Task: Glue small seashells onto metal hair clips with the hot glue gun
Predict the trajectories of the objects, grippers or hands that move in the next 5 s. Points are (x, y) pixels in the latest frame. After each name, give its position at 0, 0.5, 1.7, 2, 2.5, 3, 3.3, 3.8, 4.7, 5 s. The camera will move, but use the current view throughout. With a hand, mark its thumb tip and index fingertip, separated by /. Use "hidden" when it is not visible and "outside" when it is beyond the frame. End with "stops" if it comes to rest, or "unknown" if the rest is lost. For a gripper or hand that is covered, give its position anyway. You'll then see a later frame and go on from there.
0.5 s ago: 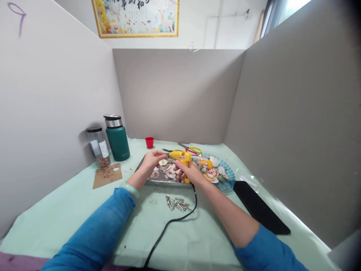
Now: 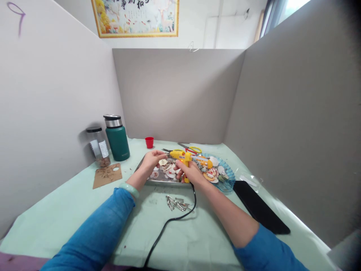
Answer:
yellow hot glue gun: (183, 156) (191, 153) stops
small white seashell: (167, 154) (172, 158) (171, 158) (176, 158) stops
left hand: (167, 155)/(164, 155) (174, 160)/(172, 160) (174, 163)/(175, 160) (177, 161)/(177, 156) (179, 159)/(179, 155) (180, 161)/(179, 158) stops
right hand: (176, 161)/(176, 165) (183, 156)/(182, 158) (182, 161)/(185, 157) stops

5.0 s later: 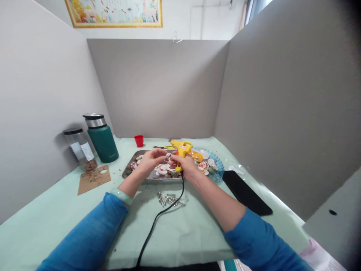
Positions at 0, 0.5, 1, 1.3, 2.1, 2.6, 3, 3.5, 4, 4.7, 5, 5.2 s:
left hand: (169, 157)/(168, 155) (167, 158)/(169, 152) (170, 158)/(172, 156) (171, 159)/(174, 157) (171, 157)/(171, 155) (171, 157)/(171, 155) (172, 158)/(171, 156) (169, 160)/(172, 156) (167, 160)/(173, 156) (169, 159)/(175, 154) (170, 157)/(170, 154) (170, 158)/(167, 154)

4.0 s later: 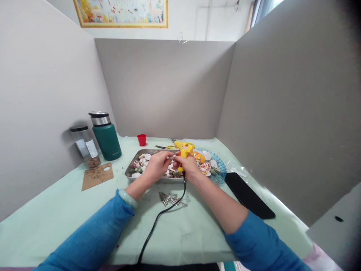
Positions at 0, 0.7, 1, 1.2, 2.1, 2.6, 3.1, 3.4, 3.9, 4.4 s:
yellow hot glue gun: (185, 148) (185, 148) (185, 147) (186, 147) (187, 147) (188, 148) (179, 151) stops
small white seashell: (173, 156) (172, 155) (171, 154) (167, 153) (171, 157) (170, 156) (160, 151) stops
left hand: (169, 160)/(175, 156) (171, 159)/(178, 154) (173, 157)/(173, 154) (173, 158)/(170, 154) (174, 157)/(170, 159) (173, 157)/(170, 157) (161, 152)/(158, 152) stops
right hand: (174, 158)/(177, 154) (175, 158)/(176, 155) (175, 157)/(177, 154) (176, 157)/(178, 152) (175, 155)/(178, 151) (176, 154)/(179, 151) (171, 156)/(172, 160) stops

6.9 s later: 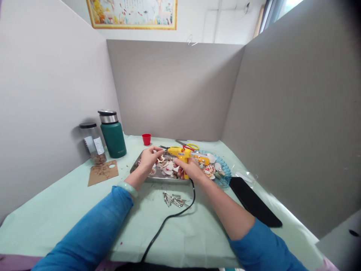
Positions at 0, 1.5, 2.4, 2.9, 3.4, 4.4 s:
small white seashell: (164, 151) (164, 150) (164, 150) (164, 150) (164, 149) (176, 159)
left hand: (165, 152)/(162, 151) (164, 151)/(162, 151) (164, 151)/(162, 151) (164, 151)/(161, 151) (166, 151)/(163, 150) (177, 161)/(175, 161)
right hand: (174, 160)/(176, 166) (175, 160)/(177, 168) (174, 160)/(178, 168) (174, 160)/(177, 168) (177, 157)/(178, 162) (178, 160)/(180, 159)

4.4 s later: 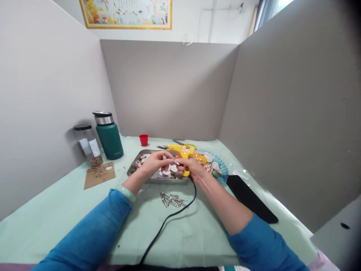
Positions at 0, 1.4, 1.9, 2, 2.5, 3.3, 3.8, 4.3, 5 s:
left hand: (174, 161)/(173, 161) (170, 153)/(173, 157) (171, 161)/(172, 159) (172, 159)/(172, 160) (170, 158)/(170, 155) (172, 158)/(171, 154) (175, 158)/(173, 154) (175, 159)/(175, 155) (176, 157)/(176, 154)

